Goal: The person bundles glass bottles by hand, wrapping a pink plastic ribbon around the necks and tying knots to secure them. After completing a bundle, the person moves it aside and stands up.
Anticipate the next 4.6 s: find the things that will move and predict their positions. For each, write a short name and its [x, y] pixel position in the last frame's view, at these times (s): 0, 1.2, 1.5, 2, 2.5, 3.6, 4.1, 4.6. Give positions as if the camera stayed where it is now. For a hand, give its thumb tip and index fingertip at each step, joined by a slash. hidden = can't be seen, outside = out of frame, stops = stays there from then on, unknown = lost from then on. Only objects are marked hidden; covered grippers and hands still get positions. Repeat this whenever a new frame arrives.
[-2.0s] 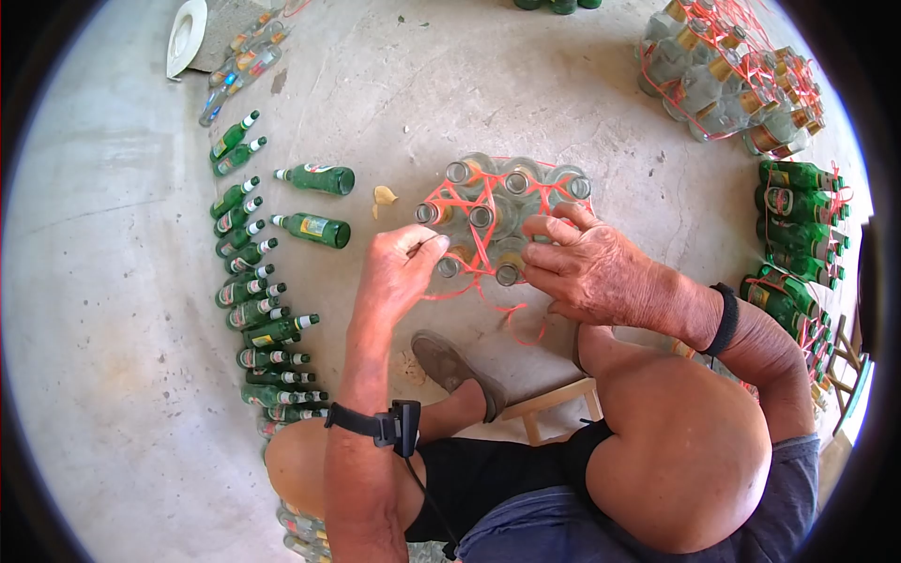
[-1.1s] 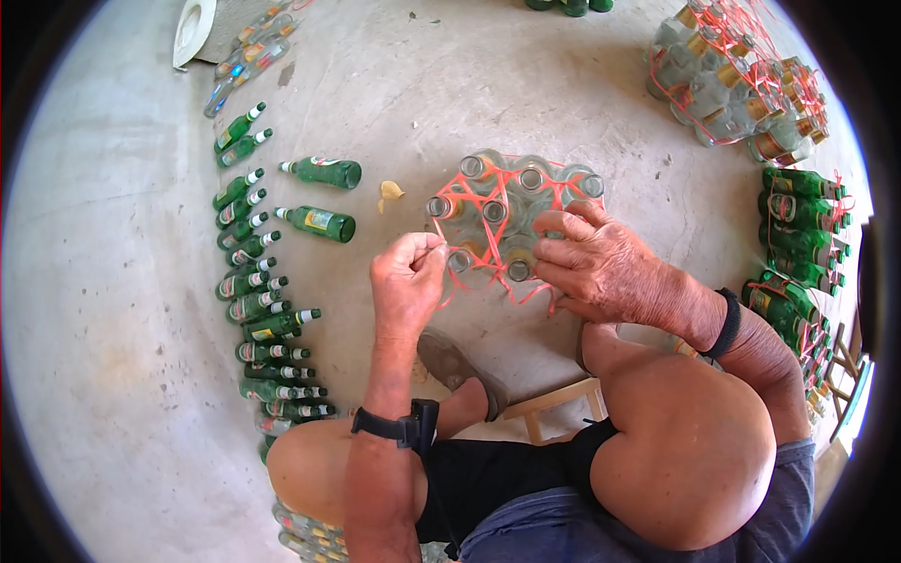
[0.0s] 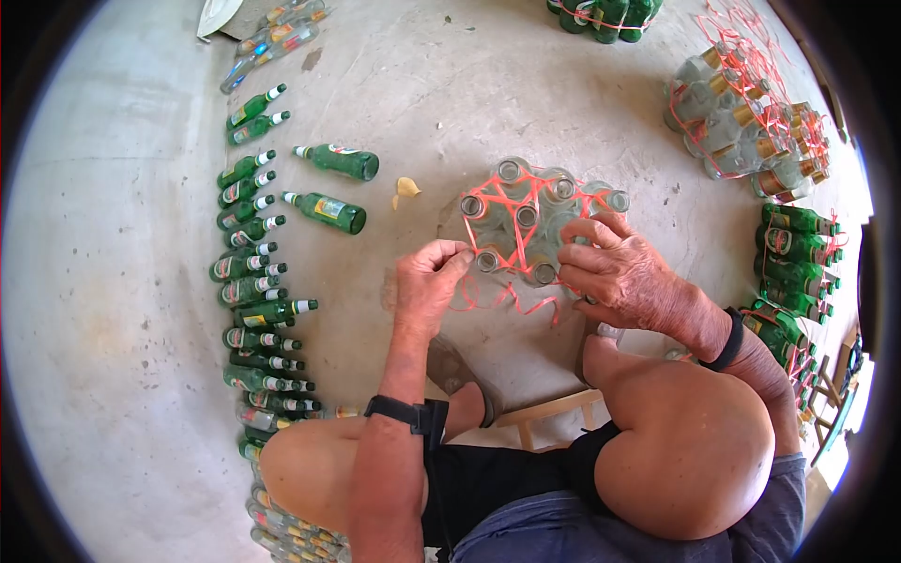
pink plastic ribbon: [504, 253] [478, 246] [479, 246] [474, 232] [488, 241] [495, 235] [495, 234] [467, 238]
left hand: [469, 256]/[470, 251] [481, 232]/[483, 229] [483, 232]/[489, 231] [482, 228]/[487, 230] [483, 228]/[488, 231] [474, 239]/[460, 257] [469, 240]/[456, 258] [441, 231]/[434, 252]
right hand: [587, 301]/[569, 275] [498, 244]/[488, 243] [494, 243]/[489, 241] [495, 245]/[488, 242] [509, 222]/[521, 216] [544, 199]/[540, 196] [548, 202]/[544, 201] [511, 246]/[492, 233]

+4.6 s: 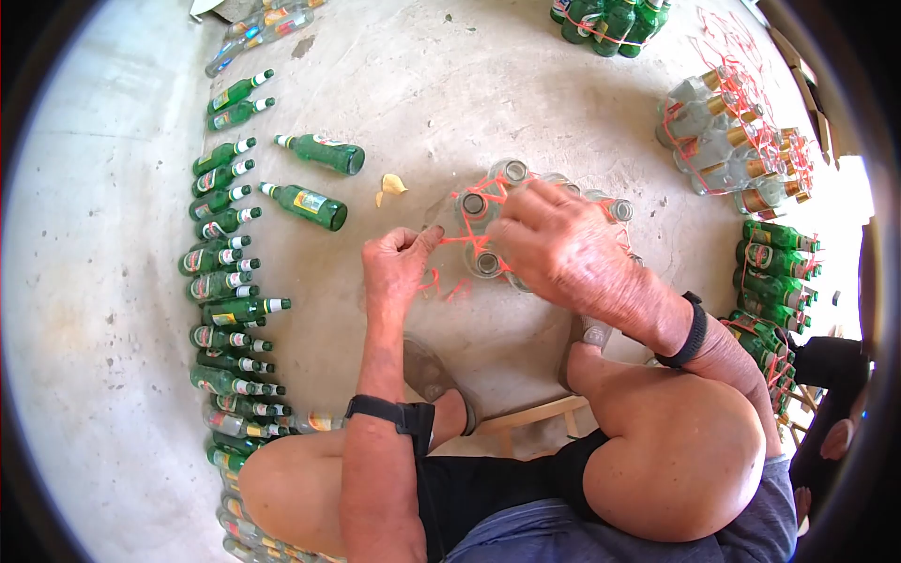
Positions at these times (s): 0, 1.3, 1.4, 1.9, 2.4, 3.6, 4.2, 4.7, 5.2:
pink plastic ribbon: [465, 239] [428, 210] [425, 217] [489, 226] [489, 228] [503, 226] [512, 224] [517, 204] [534, 236]
left hand: [438, 230]/[428, 253] [441, 208]/[458, 227] [431, 209]/[452, 224] [433, 189]/[448, 222] [431, 188]/[436, 219] [438, 191]/[447, 225] [465, 191]/[467, 231] [528, 210]/[515, 235] [526, 237]/[513, 252]
right hand: [520, 248]/[503, 234] [459, 231]/[465, 231] [464, 232]/[466, 230] [525, 267]/[518, 188] [530, 264]/[525, 190] [582, 262]/[606, 182] [575, 252]/[596, 191] [579, 228]/[569, 176] [551, 240]/[553, 223]

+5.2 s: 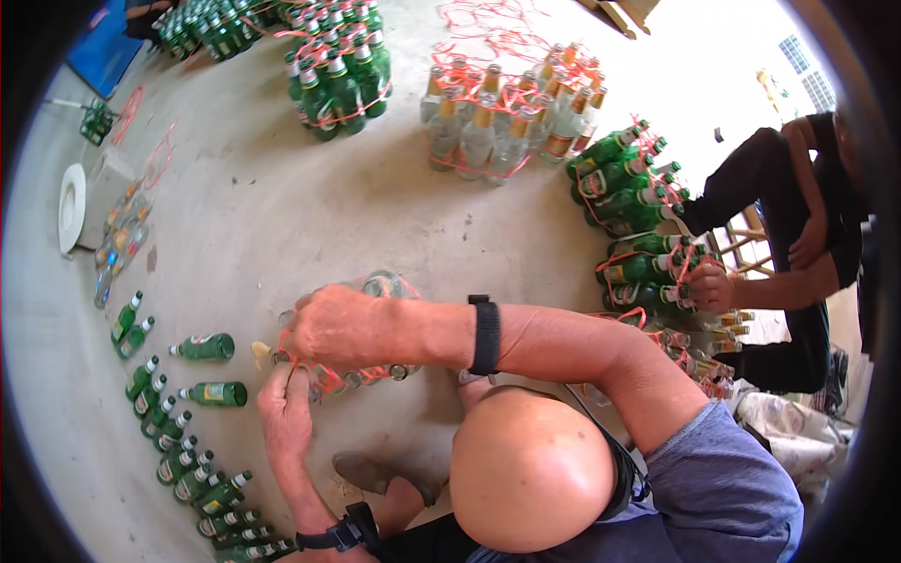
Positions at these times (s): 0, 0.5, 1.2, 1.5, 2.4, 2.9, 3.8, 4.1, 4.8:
pink plastic ribbon: [310, 363] [306, 370] [319, 357] [314, 363] [295, 378] [296, 373] [294, 358] [290, 351] [291, 365]
left hand: [303, 369]/[308, 380] [296, 378]/[291, 372] stops
right hand: [322, 359]/[315, 346] [313, 356]/[317, 346] [369, 243]/[369, 235] [293, 347]/[285, 335] [301, 373]/[298, 370] [314, 374]/[301, 365] [311, 371]/[304, 365] [307, 370]/[309, 367] [317, 373]/[307, 364]

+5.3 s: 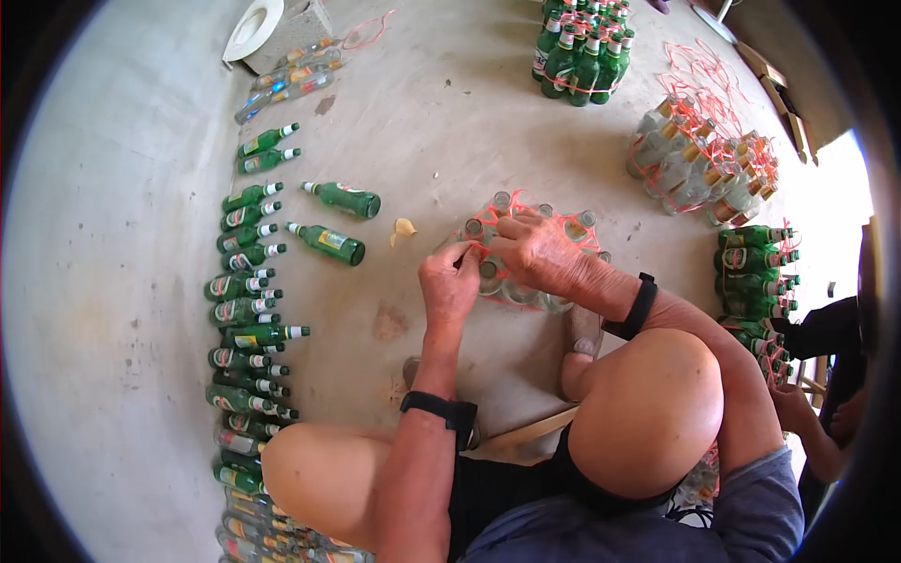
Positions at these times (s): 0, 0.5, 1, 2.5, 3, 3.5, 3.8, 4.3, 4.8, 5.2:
pink plastic ribbon: [486, 242] [485, 242] [485, 246] [481, 244] [482, 244] [482, 245] stops
right hand: [511, 259]/[511, 253] [506, 244]/[500, 237] [493, 249]/[488, 242] [491, 243]/[485, 239] [490, 237]/[493, 238] [488, 239]/[485, 236] [490, 243]/[487, 238] [484, 240]/[485, 240] [464, 235]/[467, 234] [467, 233]/[475, 233]

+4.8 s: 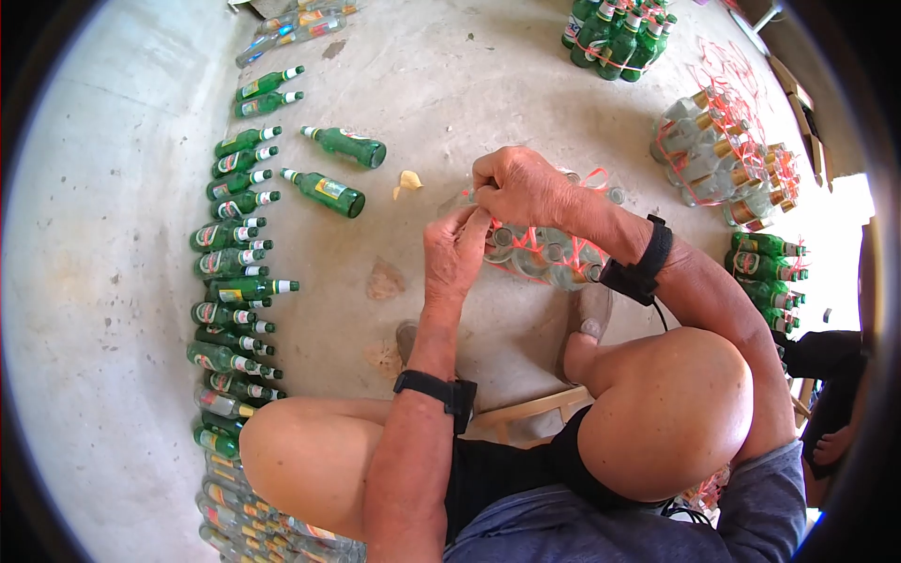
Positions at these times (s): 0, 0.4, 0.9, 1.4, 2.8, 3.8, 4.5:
left hand: [486, 210]/[494, 211] [494, 211]/[497, 208] [496, 215]/[498, 210] [496, 213]/[496, 215] [457, 211]/[461, 227] [461, 197]/[466, 210] [464, 204]/[470, 217]
right hand: [486, 194]/[489, 193] [490, 192]/[497, 193] [494, 197]/[522, 210] [478, 206]/[500, 217] [533, 227]/[521, 194] [533, 221]/[526, 201] [541, 218]/[530, 192]

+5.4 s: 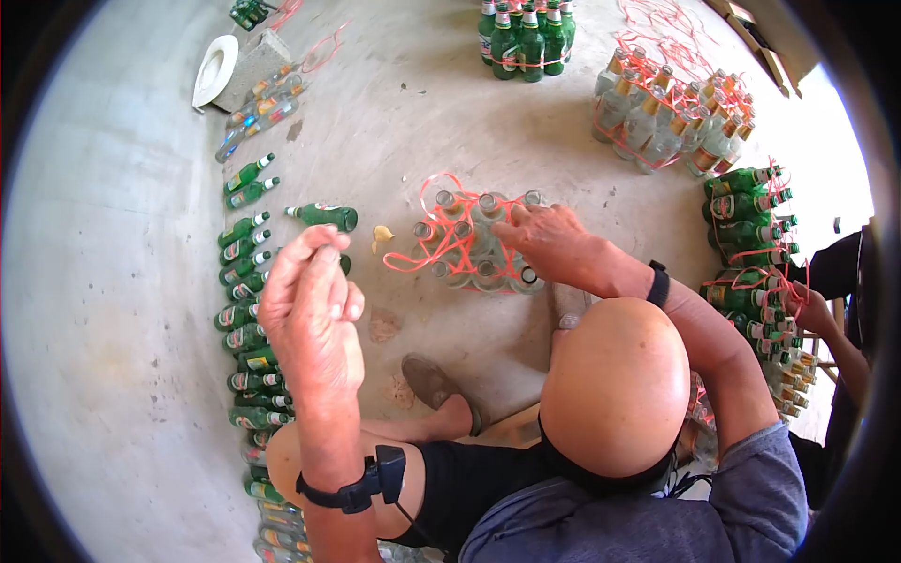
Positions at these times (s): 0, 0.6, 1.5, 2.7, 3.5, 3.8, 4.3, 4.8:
bundle of clear glass bottles: [487, 243] [490, 238] [523, 203] [690, 216] [700, 224] [708, 229] [721, 236] [721, 236]
pink plastic ribbon: [448, 242] [483, 228] [490, 177] [683, 175] [697, 200] [710, 200] [720, 210] [720, 210]
left hand: [321, 250]/[327, 226] [379, 260]/[389, 248] [368, 283]/[380, 272] [406, 273]/[418, 271] [449, 262]/[458, 261] [453, 268]/[463, 268] [442, 273]/[453, 273] [440, 266]/[446, 263]
right hand: [530, 246]/[509, 233] [523, 246]/[525, 244] [553, 199]/[549, 190] [728, 215]/[723, 198] [739, 254]/[737, 236] [736, 263]/[733, 232] [679, 335]/[682, 315] [678, 364]/[683, 347]

